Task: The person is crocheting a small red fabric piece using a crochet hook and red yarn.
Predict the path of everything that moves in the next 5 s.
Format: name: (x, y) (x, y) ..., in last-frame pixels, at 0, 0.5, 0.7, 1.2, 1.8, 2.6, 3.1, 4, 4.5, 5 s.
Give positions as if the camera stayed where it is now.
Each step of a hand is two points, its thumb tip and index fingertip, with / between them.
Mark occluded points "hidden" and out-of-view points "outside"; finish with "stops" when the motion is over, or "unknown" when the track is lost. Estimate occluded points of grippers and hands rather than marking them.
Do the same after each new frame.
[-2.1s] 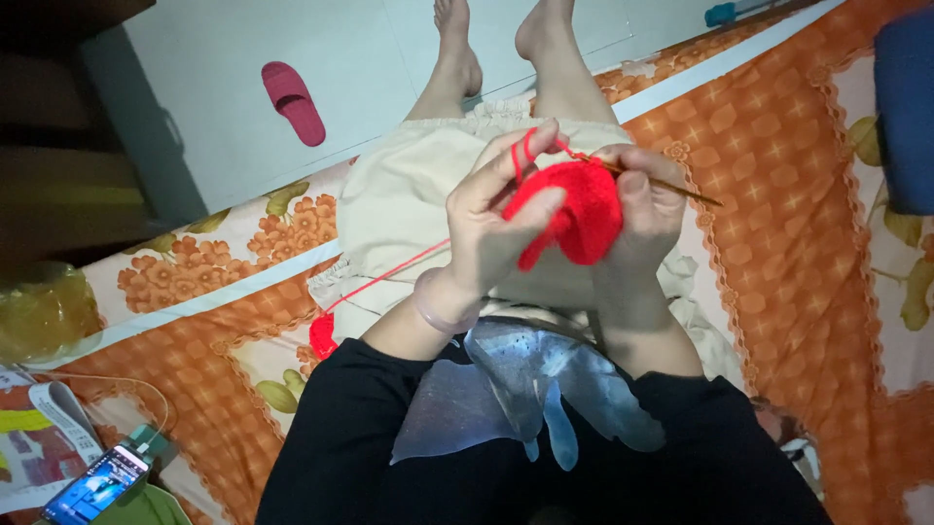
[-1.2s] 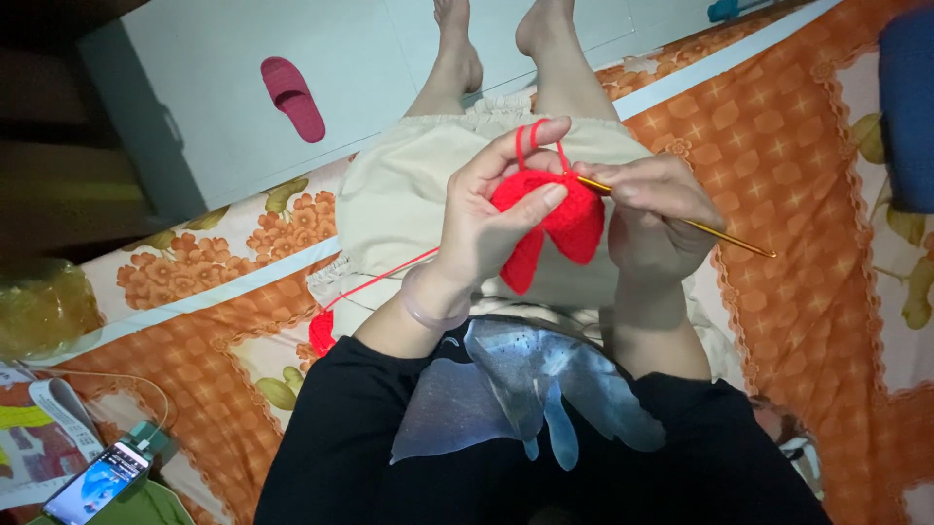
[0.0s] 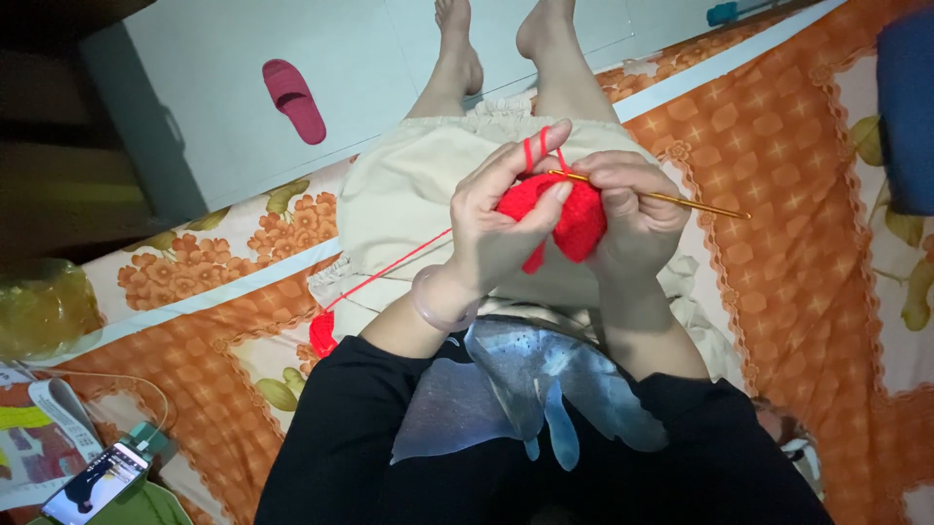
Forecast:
red crocheted piece with yarn: (566, 216) (572, 221) (575, 222) (575, 226) (574, 217) (566, 225) (559, 215) (596, 234) (603, 242) (626, 247)
gold crochet hook: (651, 194) (657, 173) (668, 171) (683, 168) (690, 228) (629, 219) (673, 231) (650, 170) (664, 176) (687, 180)
left hand: (568, 180)/(558, 125) (558, 180)/(556, 139) (559, 185)/(556, 140) (562, 190)/(565, 147) (558, 186)/(567, 145) (575, 181)/(562, 135) (552, 178)/(550, 140) (556, 199)/(563, 189) (499, 258)/(519, 240) (523, 254)/(555, 165)
right hand: (611, 188)/(596, 183) (633, 165)/(616, 170) (640, 161)/(621, 171) (643, 164)/(624, 178) (598, 184)/(589, 191) (601, 203)/(592, 184) (622, 217)/(602, 202) (641, 173)/(622, 182) (662, 178)/(643, 186) (666, 193)/(657, 192)

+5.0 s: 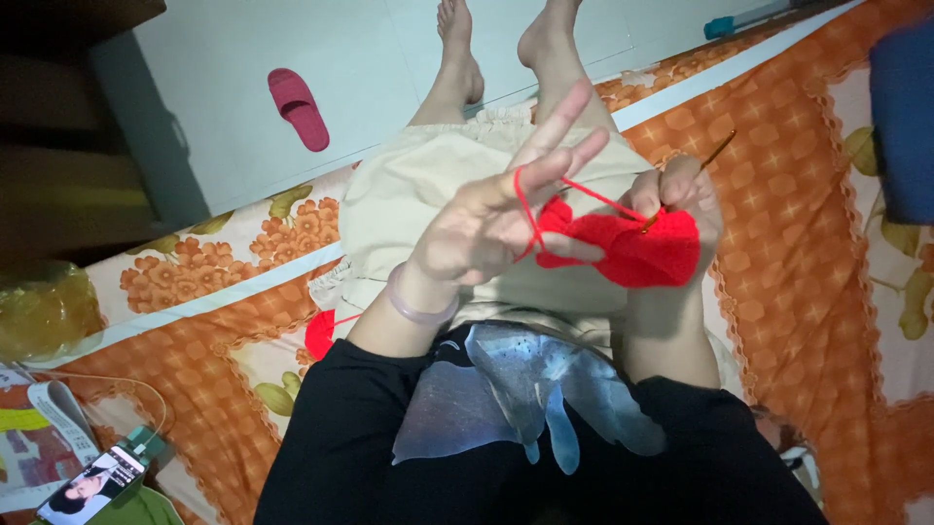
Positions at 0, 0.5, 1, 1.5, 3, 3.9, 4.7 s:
red crocheted piece with yarn: (628, 248) (615, 235) (593, 222) (594, 228) (579, 213) (577, 224) (558, 232)
gold crochet hook: (687, 182) (691, 194) (672, 201) (674, 201) (624, 163) (642, 177) (683, 208)
left hand: (528, 250)/(560, 161) (600, 219)/(530, 87) (583, 202)/(514, 117) (545, 167)/(510, 94) (589, 176)/(547, 106) (577, 190)/(553, 113) (573, 214)/(563, 131)
right hand: (667, 194)/(658, 194) (657, 191)/(640, 197) (639, 191)/(624, 190) (647, 198)/(623, 196) (627, 162)/(607, 143) (628, 173)/(611, 161) (640, 206)/(614, 199)

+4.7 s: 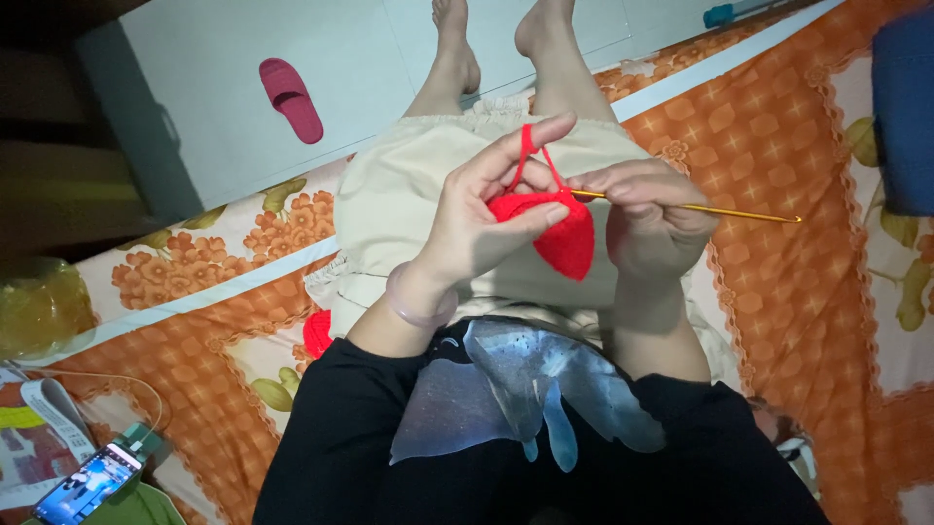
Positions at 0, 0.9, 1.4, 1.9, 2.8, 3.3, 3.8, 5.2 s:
red crocheted piece with yarn: (555, 230) (544, 249) (564, 225) (573, 222) (571, 213) (562, 196) (570, 211) (583, 222)
gold crochet hook: (683, 206) (672, 196) (647, 187) (666, 175) (694, 202) (634, 241) (677, 211) (666, 159)
left hand: (570, 212)/(560, 126) (550, 224)/(578, 141) (570, 192)/(573, 132) (561, 194)/(562, 138) (554, 187)/(556, 141) (558, 186)/(546, 133) (564, 178)/(552, 126) (551, 198)/(567, 182)
right hand: (639, 204)/(613, 196) (639, 198)/(616, 204) (615, 187)/(595, 187) (643, 169)/(619, 174) (632, 187)/(610, 186) (585, 206)/(578, 189) (642, 202)/(616, 188) (634, 163)/(614, 172)

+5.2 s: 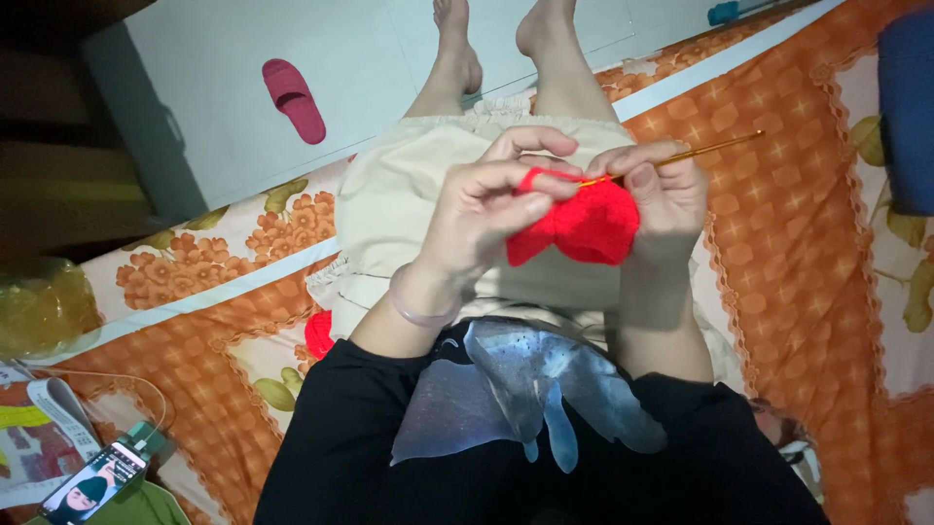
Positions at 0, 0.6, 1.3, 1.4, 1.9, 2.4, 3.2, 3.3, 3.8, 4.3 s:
red crocheted piece with yarn: (584, 223) (585, 218) (587, 187) (589, 194) (572, 202) (564, 218) (561, 237) (563, 233) (550, 235) (570, 214)
gold crochet hook: (668, 159) (669, 177) (641, 149) (639, 147) (649, 188) (673, 201) (691, 234) (686, 239) (684, 188) (654, 191)
left hand: (551, 199)/(567, 183) (580, 185)/(564, 122) (583, 171)/(573, 142) (580, 175)/(567, 132) (575, 184)/(545, 114) (565, 190)/(554, 123) (570, 205)/(580, 135) (571, 206)/(578, 135) (564, 206)/(583, 153) (584, 191)/(583, 136)
right hand: (636, 163)/(616, 173) (650, 170)/(623, 171) (637, 143)/(614, 125) (644, 143)/(620, 126) (618, 182)/(604, 169) (634, 194)/(612, 186) (642, 218)/(613, 210) (638, 218)/(614, 212) (654, 194)/(627, 200) (624, 184)/(602, 183)

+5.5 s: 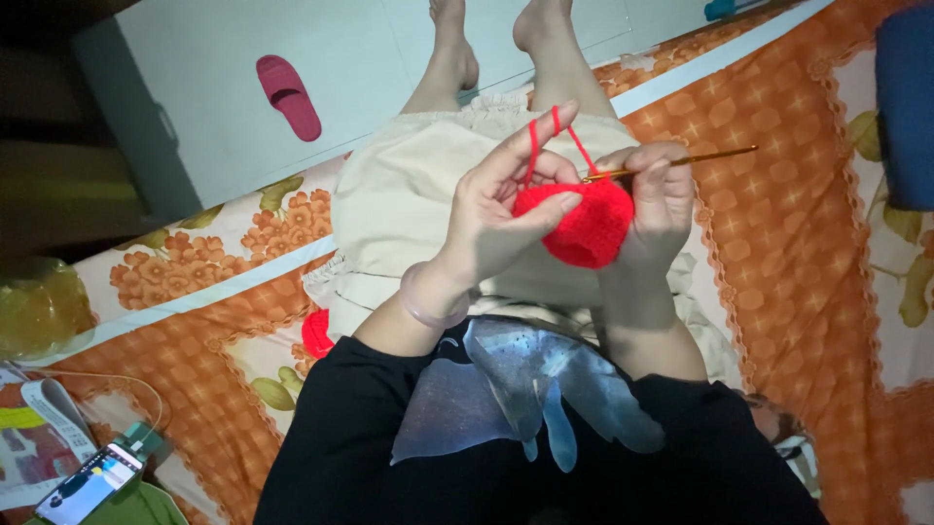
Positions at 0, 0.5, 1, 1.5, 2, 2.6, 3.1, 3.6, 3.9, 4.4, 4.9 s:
red crocheted piece with yarn: (582, 223) (585, 217) (585, 218) (567, 199) (581, 207) (570, 212) (575, 210) (579, 212) (582, 217) (585, 214) (574, 206)
gold crochet hook: (670, 163) (688, 155) (697, 168) (662, 228) (639, 206) (678, 228) (683, 210) (666, 183) (651, 163) (684, 189) (658, 262)
left hand: (578, 198)/(560, 109) (569, 187)/(556, 106) (567, 187)/(554, 107) (565, 168)/(562, 111) (584, 173)/(553, 103) (556, 175)/(540, 96) (546, 170)/(543, 100) (549, 169)/(552, 101) (565, 168)/(553, 97) (567, 179)/(557, 100) (578, 183)/(548, 113)
right hand: (668, 160)/(637, 167) (657, 154)/(632, 173) (653, 167)/(624, 178) (585, 202)/(580, 183) (617, 205)/(606, 176) (637, 203)/(624, 200) (648, 197)/(624, 191) (656, 177)/(631, 176) (650, 157)/(624, 163) (666, 181)/(641, 182) (618, 210)/(606, 204)

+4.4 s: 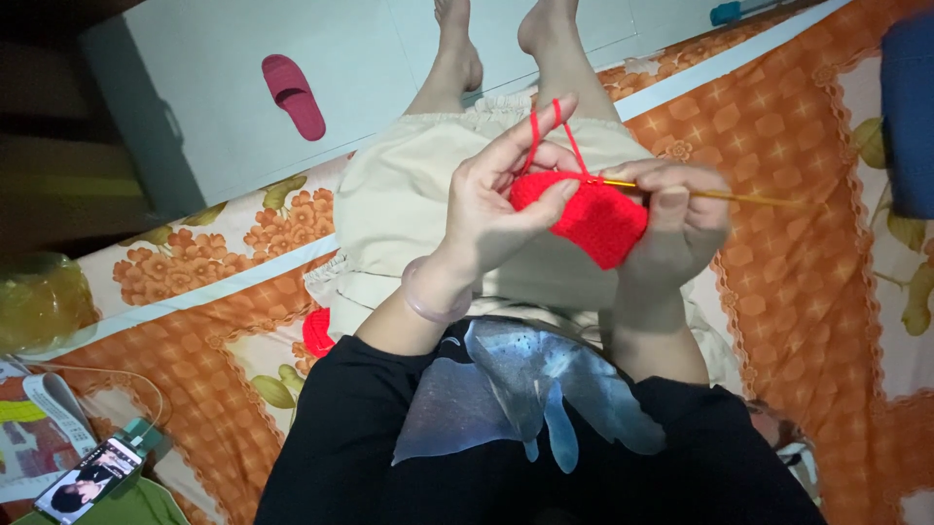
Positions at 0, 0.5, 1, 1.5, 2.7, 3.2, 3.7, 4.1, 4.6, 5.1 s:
red crocheted piece with yarn: (590, 216) (579, 208) (582, 207) (583, 215) (573, 215) (582, 219) (576, 214) (571, 211) stops
gold crochet hook: (689, 193) (662, 264) (671, 223) (665, 229) (671, 246) (687, 208) (661, 257) (645, 252) stops
left hand: (572, 181)/(563, 101) (583, 185)/(554, 114) (578, 187)/(542, 119) (587, 195)/(557, 105) (572, 192)/(541, 89) (567, 191)/(553, 96) (569, 188)/(547, 94) (579, 197)/(527, 103) (583, 196)/(529, 102) (579, 205)/(516, 133)
right hand: (671, 183)/(646, 184) (623, 212)/(611, 206) (638, 209)/(625, 193) (639, 218)/(631, 200) (635, 210)/(618, 209) (654, 201)/(630, 198) (630, 221)/(610, 219) (619, 219)/(601, 207) (625, 219)/(609, 219) (620, 214)/(610, 205)

